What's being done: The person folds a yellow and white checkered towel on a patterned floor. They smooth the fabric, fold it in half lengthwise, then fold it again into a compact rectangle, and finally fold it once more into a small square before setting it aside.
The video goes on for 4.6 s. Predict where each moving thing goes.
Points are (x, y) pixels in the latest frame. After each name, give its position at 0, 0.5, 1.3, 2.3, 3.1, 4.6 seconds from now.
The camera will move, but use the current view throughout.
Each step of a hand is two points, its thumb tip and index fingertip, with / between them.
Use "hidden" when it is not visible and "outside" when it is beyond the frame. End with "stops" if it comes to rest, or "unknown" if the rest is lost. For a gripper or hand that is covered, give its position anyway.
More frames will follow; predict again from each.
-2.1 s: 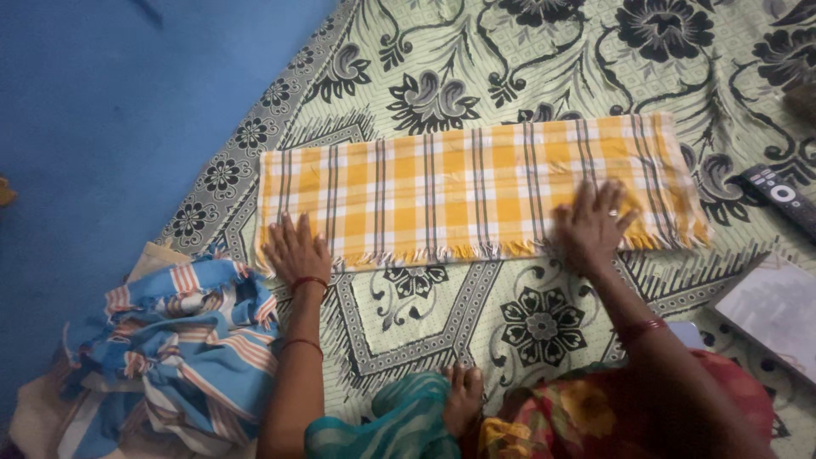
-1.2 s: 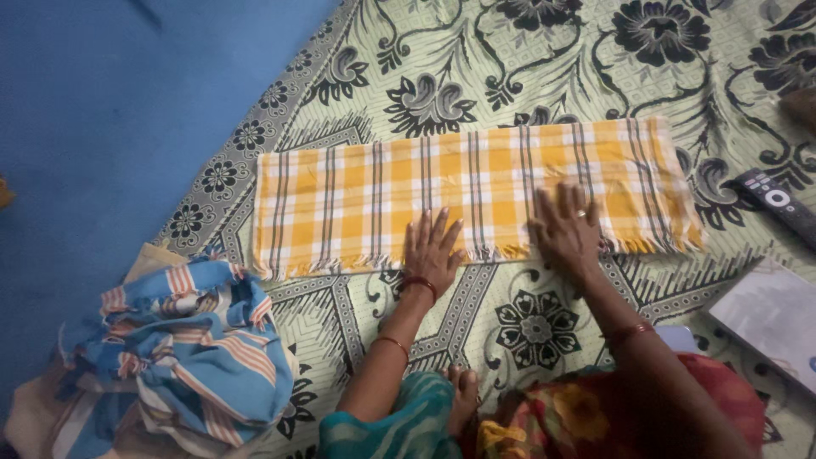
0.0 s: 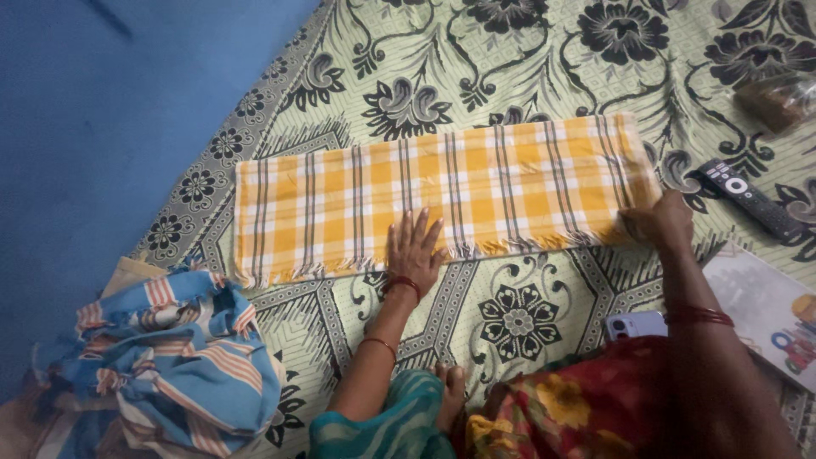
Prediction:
left hand: (444, 248)/(440, 218) (443, 249)/(438, 220) (442, 251)/(438, 221) (443, 250)/(438, 221) (441, 253)/(437, 222) (480, 250)/(469, 219)
right hand: (623, 212)/(663, 206) (634, 202)/(686, 181) (537, 168)/(548, 153) (526, 158)/(539, 126) (539, 202)/(554, 160) (563, 222)/(567, 198)

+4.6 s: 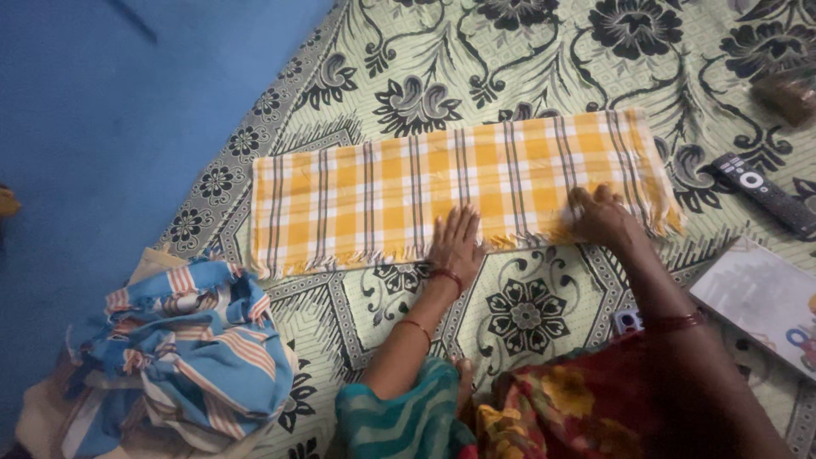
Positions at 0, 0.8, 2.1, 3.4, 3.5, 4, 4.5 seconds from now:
yellow and white checkered towel: (459, 191) (460, 192) (422, 192) (401, 198) (392, 198) stops
left hand: (484, 242)/(474, 210) (388, 255)/(361, 233) (436, 218)/(430, 199) (424, 203)/(409, 163) (415, 206)/(397, 170) (414, 217)/(392, 179) (408, 219)/(394, 191)
right hand: (568, 216)/(572, 192) (607, 210)/(617, 189) (512, 197)/(515, 175) (534, 220)/(523, 195) (529, 219)/(519, 197) (517, 230)/(504, 196) (518, 226)/(503, 203)

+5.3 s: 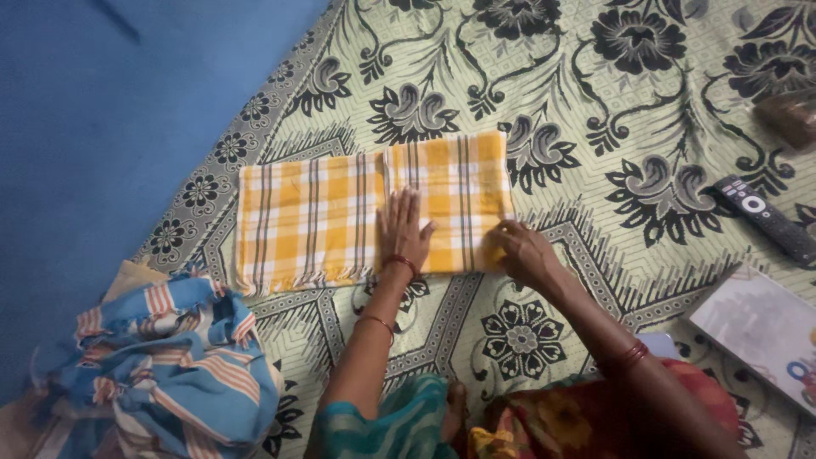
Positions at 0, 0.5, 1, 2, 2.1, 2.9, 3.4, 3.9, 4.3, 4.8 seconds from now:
left hand: (435, 221)/(417, 189) (414, 233)/(392, 205) (402, 238)/(397, 208) (441, 241)/(427, 208) (439, 242)/(425, 208) (431, 246)/(417, 213) (431, 252)/(416, 218) (430, 253)/(413, 222) (429, 256)/(410, 225) (443, 270)/(406, 226)
right hand: (499, 255)/(487, 237) (506, 255)/(496, 236) (504, 253)/(496, 236) (445, 176)/(465, 141) (458, 166)/(481, 135) (499, 245)/(517, 215) (477, 254)/(471, 223) (496, 243)/(510, 213) (501, 238)/(520, 213) (501, 238)/(493, 235)

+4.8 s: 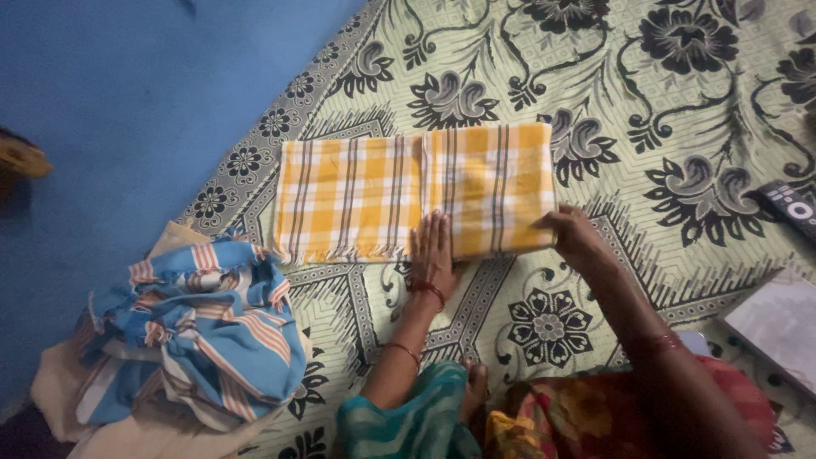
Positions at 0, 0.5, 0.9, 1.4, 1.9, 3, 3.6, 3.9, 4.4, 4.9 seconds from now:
yellow and white checkered towel: (418, 195) (484, 202) (498, 209) (439, 197) (431, 215) (418, 219) stops
left hand: (475, 262)/(441, 215) (523, 269)/(510, 228) (510, 267)/(513, 247) (393, 202)/(427, 189) (383, 215)/(385, 204) (354, 234)/(353, 224) (360, 238)/(355, 228) (371, 243)/(358, 221) (432, 248)/(411, 218) (390, 241)/(369, 218)
right hand: (537, 234)/(529, 230) (608, 226)/(614, 213) (602, 216)/(609, 196) (435, 230)/(451, 174) (407, 274)/(396, 231) (471, 251)/(469, 224) (486, 243)/(483, 222) (481, 252)/(477, 225) (440, 249)/(450, 216) (445, 240)/(456, 205)

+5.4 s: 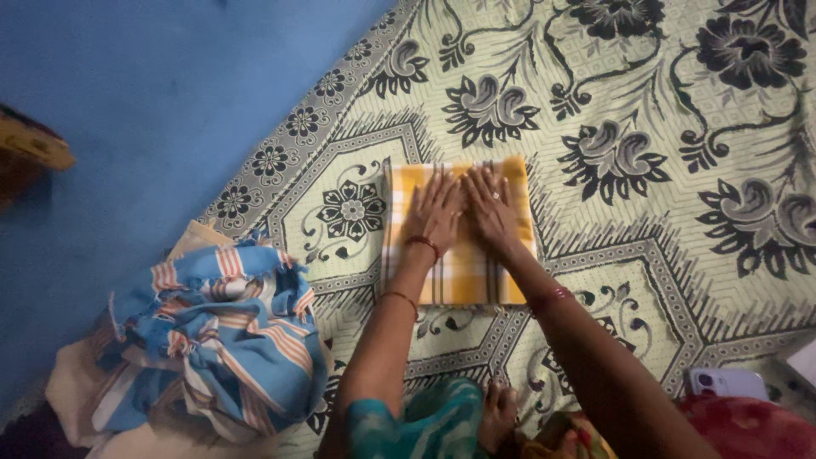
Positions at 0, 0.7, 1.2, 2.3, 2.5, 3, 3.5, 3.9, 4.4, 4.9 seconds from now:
yellow and white checkered towel: (459, 233) (459, 233) (459, 233) (459, 233) (455, 232) (452, 230) (529, 210) (576, 158) (505, 210) (505, 205)
left hand: (456, 213)/(455, 182) (418, 202)/(401, 172) (391, 234)/(377, 208) (437, 263)/(416, 231) (437, 264)/(417, 231) (434, 268)/(415, 236) (495, 289)/(487, 257) (458, 274)/(468, 256) (431, 254)/(446, 257) (432, 251)/(425, 241)
right hand: (464, 204)/(465, 171) (493, 190)/(509, 160) (515, 236)/(535, 206) (509, 260)/(533, 232) (509, 253)/(529, 231) (490, 260)/(501, 245) (548, 228)/(564, 208) (533, 183)/(560, 161) (545, 267)/(532, 232) (554, 251)/(571, 215)

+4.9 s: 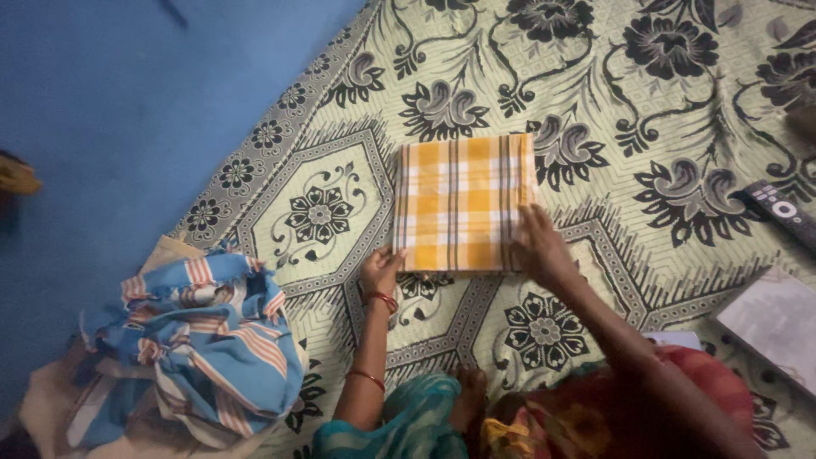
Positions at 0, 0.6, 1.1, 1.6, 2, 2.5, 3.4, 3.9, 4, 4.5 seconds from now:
left hand: (402, 254)/(395, 246) (400, 259)/(393, 242) (478, 239)/(472, 206) (447, 243)/(424, 213) (447, 243)/(424, 212) (447, 245)/(424, 214) (448, 246)/(426, 215) (446, 246)/(424, 215) (447, 246)/(424, 215) (478, 222)/(463, 192)
right hand: (513, 244)/(526, 209) (499, 240)/(514, 202) (498, 244)/(513, 204) (497, 245)/(513, 203) (502, 240)/(517, 202) (453, 209)/(463, 170) (518, 201)/(536, 173) (525, 262)/(530, 238) (532, 256)/(532, 237) (505, 245)/(501, 218)

